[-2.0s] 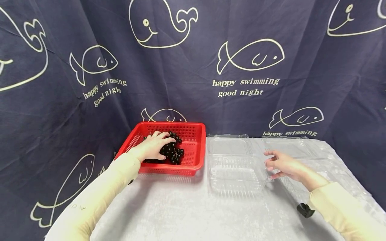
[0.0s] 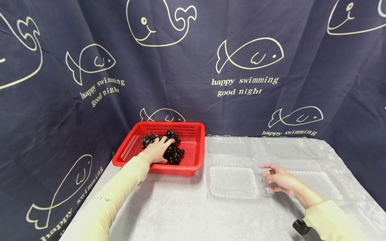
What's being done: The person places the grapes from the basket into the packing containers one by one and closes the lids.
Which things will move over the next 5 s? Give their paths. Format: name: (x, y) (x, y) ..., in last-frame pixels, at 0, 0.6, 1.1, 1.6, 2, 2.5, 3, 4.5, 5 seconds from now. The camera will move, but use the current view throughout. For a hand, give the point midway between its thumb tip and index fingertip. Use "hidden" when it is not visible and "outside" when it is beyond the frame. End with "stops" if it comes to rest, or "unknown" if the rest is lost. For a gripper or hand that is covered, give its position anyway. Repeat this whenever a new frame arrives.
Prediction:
large bunch of black grapes: (166, 146) (166, 146) (166, 145) (166, 145) (165, 144) (167, 141) (167, 138) (173, 128) (180, 126)
left hand: (174, 151) (175, 149) (176, 151) (175, 151) (173, 150) (174, 148) (173, 145) (178, 131) (184, 131)

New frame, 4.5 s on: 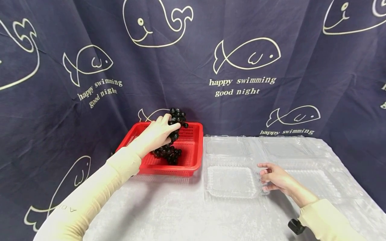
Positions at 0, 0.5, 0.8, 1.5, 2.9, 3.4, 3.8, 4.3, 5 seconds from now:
large bunch of black grapes: (171, 129) (177, 127) (183, 128) (198, 133) (227, 143) (233, 148) (233, 153) (234, 160) (234, 167)
left hand: (176, 132) (182, 131) (188, 132) (204, 138) (233, 150) (238, 155) (236, 160) (238, 166) (241, 174)

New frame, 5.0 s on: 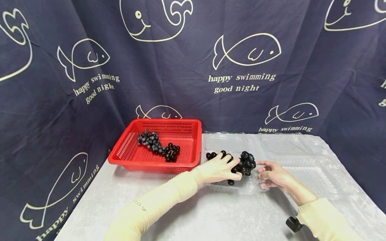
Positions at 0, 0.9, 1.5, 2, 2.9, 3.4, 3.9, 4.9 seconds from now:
left hand: (240, 172) (243, 178) (243, 180) (241, 177) (231, 175) (223, 179) (211, 182) (205, 184)

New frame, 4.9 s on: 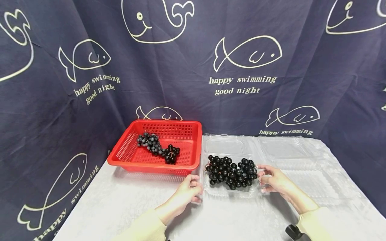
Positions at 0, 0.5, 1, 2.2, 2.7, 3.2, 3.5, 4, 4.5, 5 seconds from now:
right hand: (262, 174) (262, 174) (262, 173) (264, 175) (265, 175) (268, 169) (267, 161) (263, 150) (258, 145) (257, 143)

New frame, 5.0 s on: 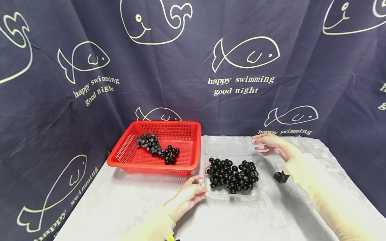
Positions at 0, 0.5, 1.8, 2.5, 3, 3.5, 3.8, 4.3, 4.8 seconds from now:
right hand: (256, 141) (256, 144) (253, 148) (251, 149) (251, 146) (252, 143) (253, 140) (254, 132) (255, 123)

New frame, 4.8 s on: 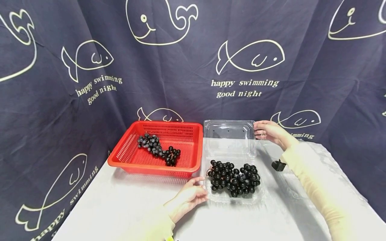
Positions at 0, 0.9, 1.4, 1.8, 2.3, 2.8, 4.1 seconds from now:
right hand: (258, 125) (261, 124) (263, 125) (264, 127) (266, 130) (270, 133) (273, 143)

